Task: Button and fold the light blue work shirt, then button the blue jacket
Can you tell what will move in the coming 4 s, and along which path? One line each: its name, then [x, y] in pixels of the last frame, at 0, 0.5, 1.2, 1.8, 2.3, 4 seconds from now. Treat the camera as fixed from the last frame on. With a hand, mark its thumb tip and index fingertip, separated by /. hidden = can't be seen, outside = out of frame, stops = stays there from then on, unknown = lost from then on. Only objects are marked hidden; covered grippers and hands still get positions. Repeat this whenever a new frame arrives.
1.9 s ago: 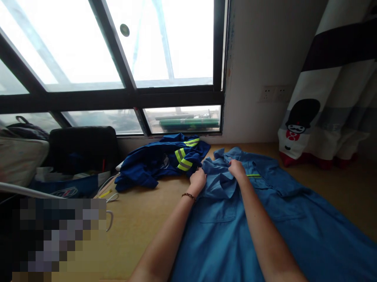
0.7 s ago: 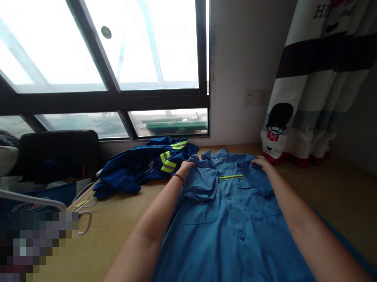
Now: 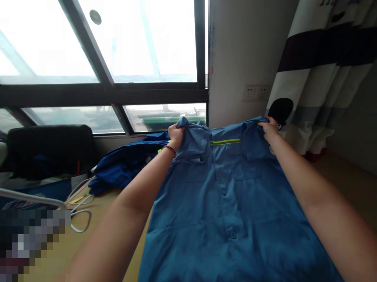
light blue work shirt: [227, 200] [221, 194] [223, 223] [222, 236] [225, 233] [294, 215]
right hand: [259, 123]/[264, 117] [256, 117]/[262, 112] [302, 249]/[284, 230] [288, 261]/[293, 260] [244, 230]/[240, 219] [300, 231]/[294, 220]

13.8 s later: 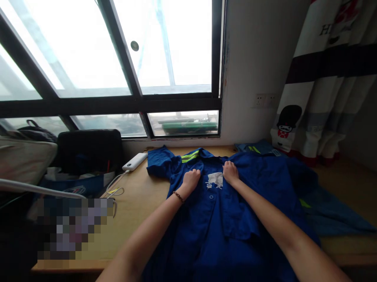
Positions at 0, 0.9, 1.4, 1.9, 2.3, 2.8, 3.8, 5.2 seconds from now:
dark blue jacket with reflective stripes: [227, 208] [226, 210] [215, 204] [216, 206] [218, 207] [218, 208] [218, 205] [216, 204]
left hand: [197, 174]/[198, 175] [209, 178]/[203, 172] [186, 168]/[187, 168] [180, 174]/[181, 176] [194, 173]/[196, 172] [191, 176]/[189, 176] [206, 171]/[205, 172] [207, 169]/[208, 169]
right hand: [224, 167]/[225, 167] [234, 169]/[238, 169] [212, 168]/[220, 162] [228, 175]/[227, 176] [226, 179]/[223, 176] [225, 172]/[225, 171] [215, 174]/[212, 174] [212, 167]/[210, 166]

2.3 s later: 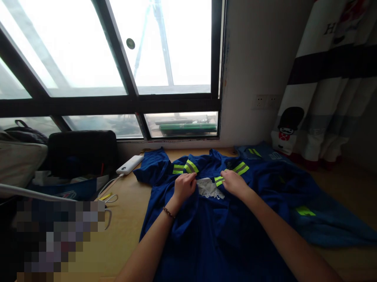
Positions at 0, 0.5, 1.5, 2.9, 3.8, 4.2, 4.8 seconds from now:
left hand: [193, 178]/[194, 176] [189, 181]/[187, 181] [205, 175]/[204, 176] [206, 173]/[207, 173] [207, 174]/[205, 174] [206, 174]/[205, 169] [206, 171]/[206, 162]
right hand: [227, 184]/[223, 182] [225, 176]/[225, 175] [215, 179]/[211, 178] [211, 172]/[210, 170] [209, 173]/[210, 173] [210, 172]/[211, 178] [213, 189]/[209, 187]

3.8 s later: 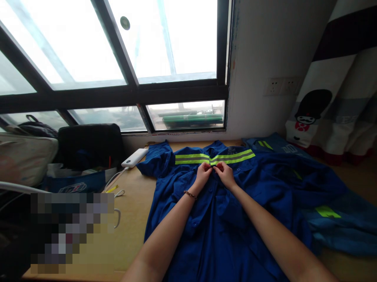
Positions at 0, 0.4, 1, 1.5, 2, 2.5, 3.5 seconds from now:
left hand: [213, 168]/[211, 168] [212, 169]/[211, 163] [212, 165]/[212, 155] [213, 181]/[211, 179] [213, 178]/[211, 177] [215, 178]/[215, 178] [214, 181]/[210, 173]
right hand: [215, 167]/[217, 168] [216, 167]/[218, 172] [219, 184]/[215, 182] [218, 180]/[217, 178] [216, 179]/[212, 177] [218, 179]/[215, 180] [216, 177]/[217, 182]

